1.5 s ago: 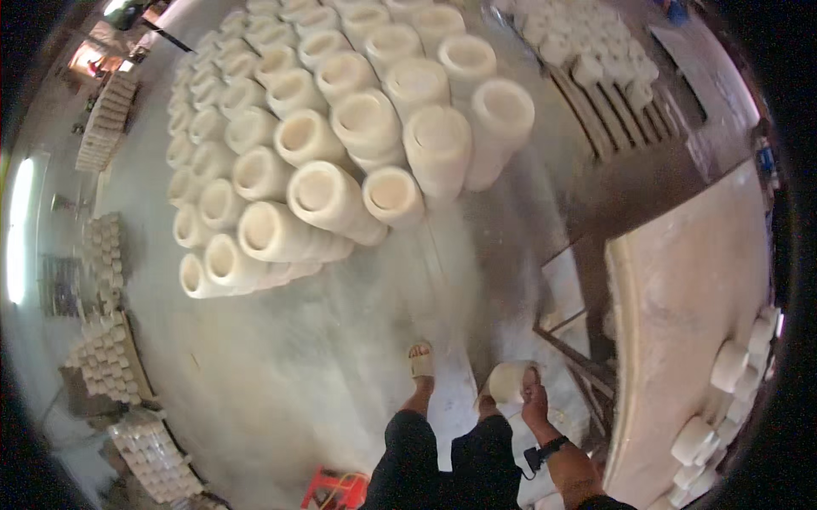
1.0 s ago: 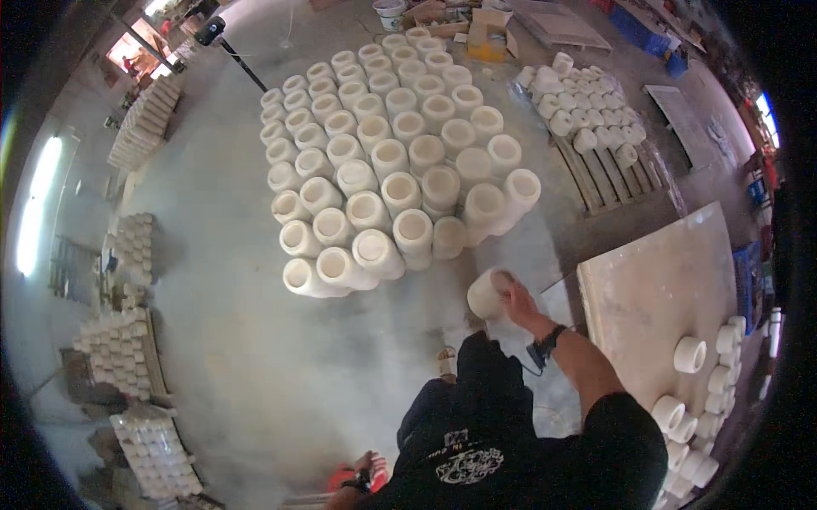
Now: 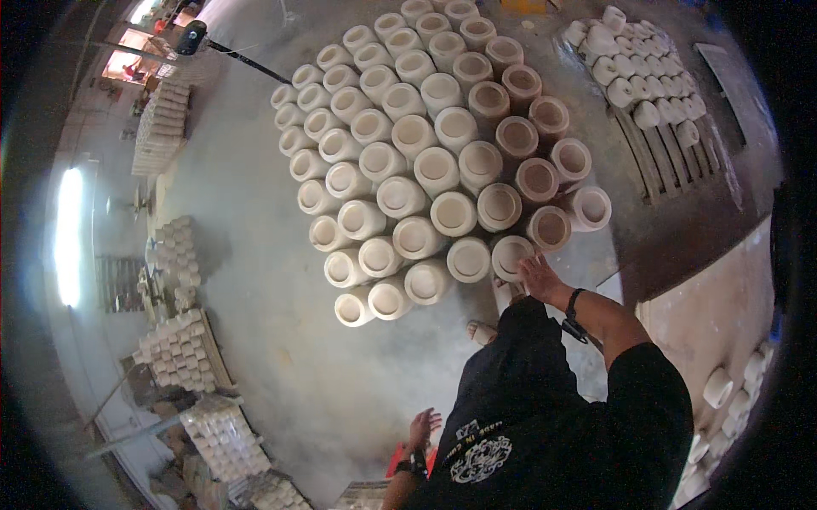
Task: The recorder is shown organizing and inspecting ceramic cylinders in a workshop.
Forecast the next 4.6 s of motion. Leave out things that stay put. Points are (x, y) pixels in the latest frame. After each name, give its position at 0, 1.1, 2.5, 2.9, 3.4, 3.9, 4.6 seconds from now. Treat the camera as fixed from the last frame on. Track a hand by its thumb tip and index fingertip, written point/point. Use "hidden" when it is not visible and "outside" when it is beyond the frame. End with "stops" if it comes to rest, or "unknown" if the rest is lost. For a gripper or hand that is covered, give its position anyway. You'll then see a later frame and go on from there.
cream ceramic cylinder: (513, 258) (518, 262) (532, 245) (521, 249) (519, 246) (522, 239) (507, 248)
left hand: (423, 412)/(433, 408) (439, 410)/(443, 410) (435, 361)/(441, 366) (421, 354)/(427, 352) (421, 356)/(422, 353) (430, 345)/(437, 350) (419, 364)/(420, 360)
right hand: (525, 280)/(520, 269) (529, 286)/(526, 274) (530, 264)/(527, 256) (520, 265)/(519, 260) (518, 259)/(516, 251) (525, 266)/(527, 251) (547, 268)/(553, 263)

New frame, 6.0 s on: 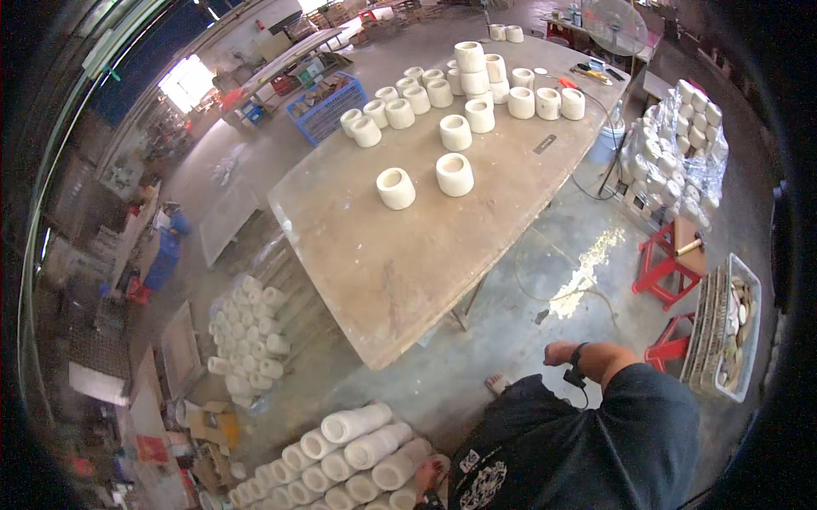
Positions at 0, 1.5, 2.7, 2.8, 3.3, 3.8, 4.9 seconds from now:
left hand: (438, 457)/(440, 454) (355, 355)/(357, 356) (261, 303)/(266, 305) (252, 290)/(256, 292) (234, 257)/(237, 262) (254, 208)/(256, 211) (308, 142)/(311, 145)
right hand: (544, 362)/(551, 358) (475, 354)/(481, 355) (308, 270)/(315, 267) (312, 250)/(316, 242) (312, 239)/(324, 223) (302, 236)/(314, 236) (339, 155)/(350, 154)

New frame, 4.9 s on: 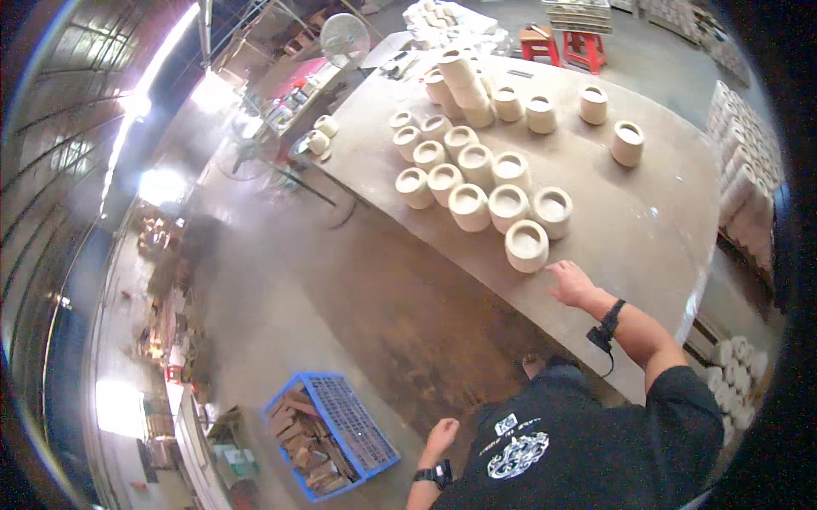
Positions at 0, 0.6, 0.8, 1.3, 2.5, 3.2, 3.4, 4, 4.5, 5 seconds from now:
cream ceramic cylinder: (508, 207) (508, 207) (508, 207) (512, 204) (511, 205) (530, 207) stops
cream ceramic cylinder: (551, 210) (551, 210) (553, 203) (555, 204) (552, 204) (558, 238) stops
cream ceramic cylinder: (468, 207) (468, 207) (468, 207) (475, 214) (462, 228) (459, 237) (460, 237) (461, 249) stops
cream ceramic cylinder: (414, 187) (414, 187) (414, 187) (414, 187) (417, 197) (417, 205) (416, 203) (416, 206) (416, 192) (418, 199)
left hand: (457, 422)/(453, 422) (433, 275)/(432, 271) (445, 232)/(443, 221) (466, 215)/(468, 199) (452, 218)/(446, 199) (454, 220)/(450, 201) (458, 224)/(450, 199) (461, 240)/(448, 197) (439, 216)/(444, 199) (437, 211)/(444, 203)
right hand: (550, 292)/(551, 269) (540, 250)/(541, 212) (551, 250)/(542, 218) (543, 247)/(527, 221) (553, 249)/(538, 226) (544, 271)/(555, 237) stops

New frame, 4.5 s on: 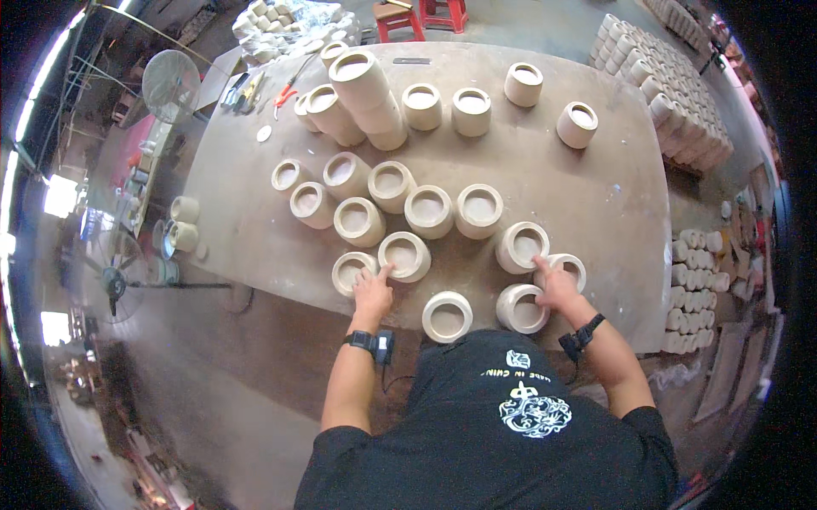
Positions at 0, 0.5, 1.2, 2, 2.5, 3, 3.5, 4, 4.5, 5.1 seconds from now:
cream ceramic cylinder: (522, 247) (525, 247) (527, 247) (522, 250) (534, 262) (597, 328) (600, 445) (606, 477) (657, 454) (725, 376)
cream ceramic cylinder: (563, 274) (563, 274) (561, 275) (562, 272) (573, 289) (600, 375) (577, 477) (580, 505) (632, 484) (711, 408)
cream ceramic cylinder: (522, 309) (522, 309) (518, 309) (518, 305) (523, 314) (544, 361) (545, 445) (560, 476) (615, 460) (690, 393)
cream ceramic cylinder: (447, 316) (447, 316) (441, 317) (445, 320) (442, 320) (439, 318) (508, 333) (600, 356) (656, 337) (687, 296)
cream ceramic cylinder: (403, 256) (410, 260) (435, 266) (437, 266) (439, 267) (474, 270) (562, 307) (647, 339) (692, 316) (705, 259)
cream ceramic cylinder: (355, 274) (362, 282) (394, 300) (397, 300) (393, 295) (413, 266) (519, 277) (624, 316) (677, 294) (686, 257)
left hand: (394, 288)/(390, 265) (389, 284)/(392, 270) (424, 313)/(418, 281) (428, 314)/(426, 284) (420, 312)/(424, 282) (424, 295)/(443, 271) (508, 308)/(530, 285) (608, 334)/(620, 315) (660, 320)/(668, 303) (684, 276)/(682, 252)
right hand: (543, 302)/(537, 258) (539, 303)/(536, 259) (536, 302)/(531, 260) (536, 297)/(534, 265) (544, 307)/(546, 280) (563, 370)/(583, 351) (556, 458)/(576, 450) (569, 489)/(582, 485) (625, 475)/(635, 472) (700, 402)/(707, 395)

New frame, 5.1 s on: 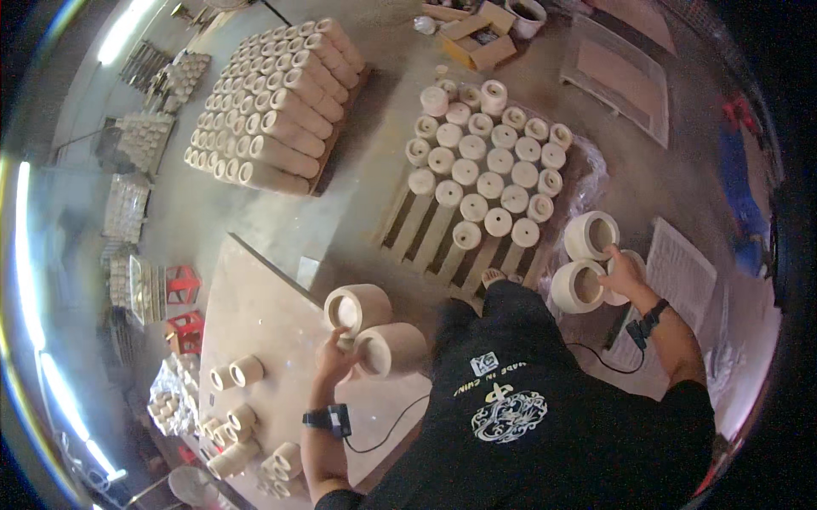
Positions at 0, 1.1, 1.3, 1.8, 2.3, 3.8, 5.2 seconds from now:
cream ceramic cylinder: (591, 237) (425, 80) (419, 60) (396, 1) outside (250, 57) (252, 59)
cream ceramic cylinder: (623, 275) (455, 94) (446, 66) outside outside (246, 49) (249, 54)
cream ceramic cylinder: (578, 287) (427, 118) (422, 93) (404, 22) outside (263, 41) (262, 42)
cream ceramic cylinder: (389, 351) (276, 166) (279, 135) (303, 68) (310, 32) (287, 46) (291, 47)
cream ceramic cylinder: (357, 310) (260, 139) (263, 115) (287, 59) (287, 36) (272, 64) (279, 67)
cream ceramic cylinder: (336, 361) (237, 173) (240, 143) (270, 79) (284, 47) (289, 50) (293, 48)
left hand: (363, 352)/(347, 329) (257, 168)/(253, 156) (261, 135)/(257, 126) (287, 71)/(281, 69) (297, 38)/(290, 42) (287, 47)/(280, 60) (295, 47)/(282, 62)
right hand: (602, 282)/(607, 252) (441, 104)/(449, 87) (433, 78)/(439, 64) (413, 8)/(413, 2) outside (261, 45)/(254, 53) (261, 48)/(245, 62)

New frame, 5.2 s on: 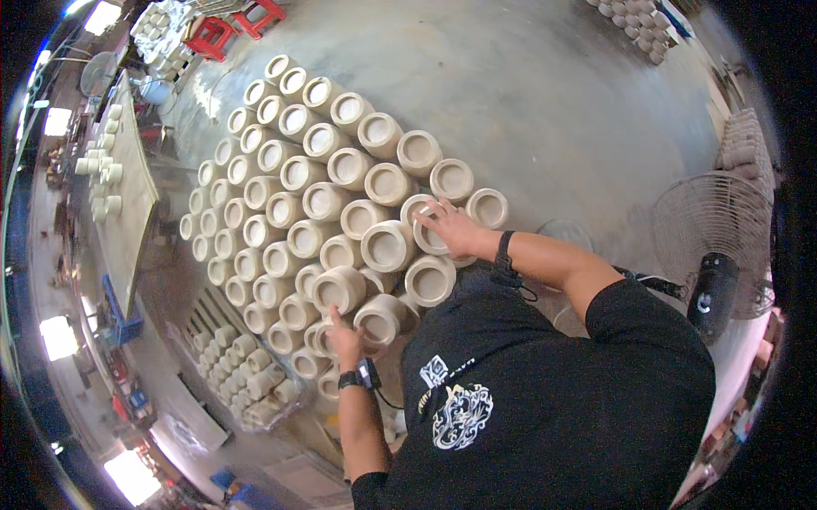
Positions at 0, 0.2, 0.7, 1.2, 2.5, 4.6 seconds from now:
cream ceramic cylinder: (438, 229) (440, 229) (476, 201) (467, 207) stops
cream ceramic cylinder: (430, 280) (430, 280) (430, 280) (430, 280) (430, 280) (463, 267)
right hand: (453, 254)/(416, 215) (455, 254)/(422, 211) (476, 226)/(472, 171) (471, 233)/(458, 181) (411, 255)/(402, 227) (475, 265)/(483, 255)

